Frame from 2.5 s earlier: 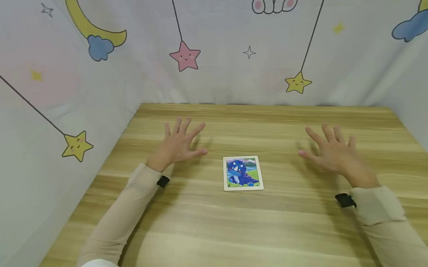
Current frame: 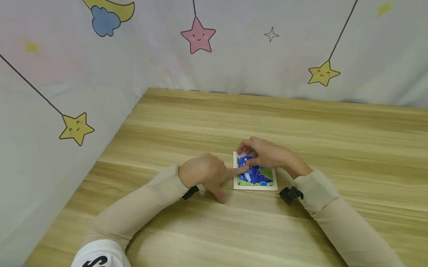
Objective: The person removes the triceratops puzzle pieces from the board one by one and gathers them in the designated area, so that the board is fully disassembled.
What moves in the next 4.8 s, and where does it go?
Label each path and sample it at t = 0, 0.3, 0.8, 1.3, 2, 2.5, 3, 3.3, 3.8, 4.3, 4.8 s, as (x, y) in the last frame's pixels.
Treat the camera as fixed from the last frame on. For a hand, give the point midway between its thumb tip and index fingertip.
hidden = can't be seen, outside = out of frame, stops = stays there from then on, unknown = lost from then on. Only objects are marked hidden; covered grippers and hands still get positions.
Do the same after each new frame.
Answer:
left hand: (234, 185) (235, 189) (233, 185) (235, 186) (243, 183) (242, 183) (241, 183) (241, 183) (241, 184) (242, 183) (244, 181)

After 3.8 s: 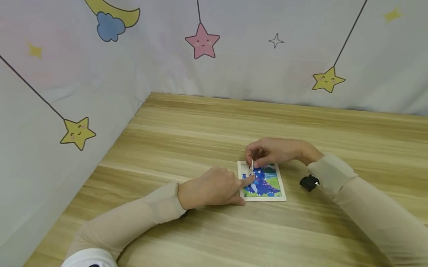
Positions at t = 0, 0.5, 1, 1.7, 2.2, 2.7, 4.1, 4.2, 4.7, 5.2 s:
square wooden puzzle board: (261, 180) (261, 180) (261, 180) (261, 180) (258, 180) (251, 171) (250, 166) stops
blue and lilac corner puzzle piece: (252, 165) (253, 165) (249, 165) (272, 152) (293, 156) (308, 164) hidden hidden (309, 158) (309, 158)
blue horn edge puzzle piece: (259, 171) (259, 171) (259, 171) (259, 171) (259, 171) (259, 171) (249, 153) (249, 152) (250, 153) (262, 149)
left hand: (246, 191) (247, 190) (249, 188) (247, 185) (244, 185) (238, 177) stops
right hand: (247, 165) (248, 162) (243, 162) (263, 146) (283, 150) (298, 156) (247, 153) (246, 153) (247, 152) (252, 152)

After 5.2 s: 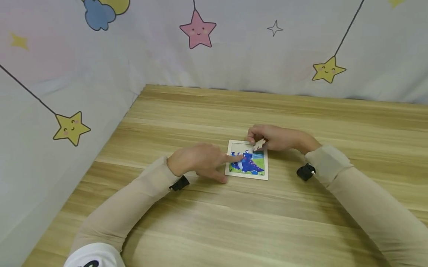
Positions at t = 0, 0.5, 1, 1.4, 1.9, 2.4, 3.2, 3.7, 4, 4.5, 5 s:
blue horn edge puzzle piece: (259, 145) (253, 146) (309, 138) (333, 150) (325, 153) stops
teal mountain corner puzzle piece: (259, 153) (259, 153) (259, 153) (259, 153) (259, 153) (259, 153) (259, 150) (260, 149) (263, 146) (340, 151) (351, 158)
right hand: (250, 146) (253, 146) (309, 141) (329, 148) (322, 145) (267, 146) (253, 152) (253, 151) (259, 142) (326, 145) (336, 151)

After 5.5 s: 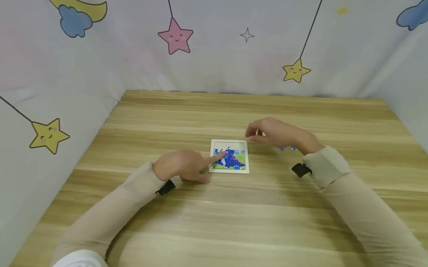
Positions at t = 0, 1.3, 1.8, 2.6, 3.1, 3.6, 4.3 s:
light blue edge puzzle piece: (219, 154) (218, 155) (218, 155) (218, 156) (222, 149) (278, 151) (285, 158)
left hand: (215, 167) (212, 178) stops
right hand: (245, 140) (213, 155) (212, 153) (213, 155) (219, 144) (269, 148) (264, 148)

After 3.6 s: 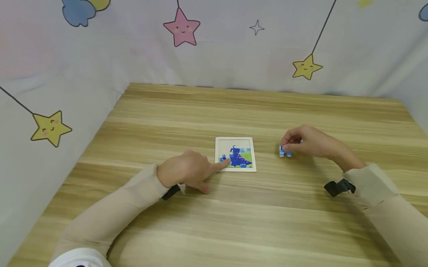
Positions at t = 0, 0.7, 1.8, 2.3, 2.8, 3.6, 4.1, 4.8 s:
light blue edge puzzle piece: (286, 151) (294, 159) stops
dark blue center puzzle piece: (235, 154) (235, 154) (235, 151) (237, 150) (254, 137) (314, 157) stops
right hand: (276, 148) (271, 148) (232, 150) (236, 147) (252, 137) (305, 152) (267, 148) (244, 156)

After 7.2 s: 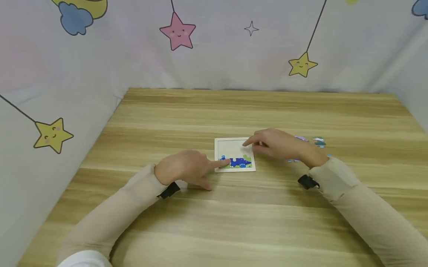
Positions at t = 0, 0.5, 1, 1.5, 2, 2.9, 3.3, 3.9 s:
green and blue corner puzzle piece: (223, 162) (222, 161) (225, 149) (293, 168) (300, 171) (300, 171) hidden hidden
left hand: (218, 176) (222, 183) (223, 182) (223, 180) (222, 179) (226, 167) (244, 179) (235, 184)
right hand: (244, 148) (218, 160) (222, 149) (283, 161) (266, 156) (242, 158) (234, 155) (226, 162)

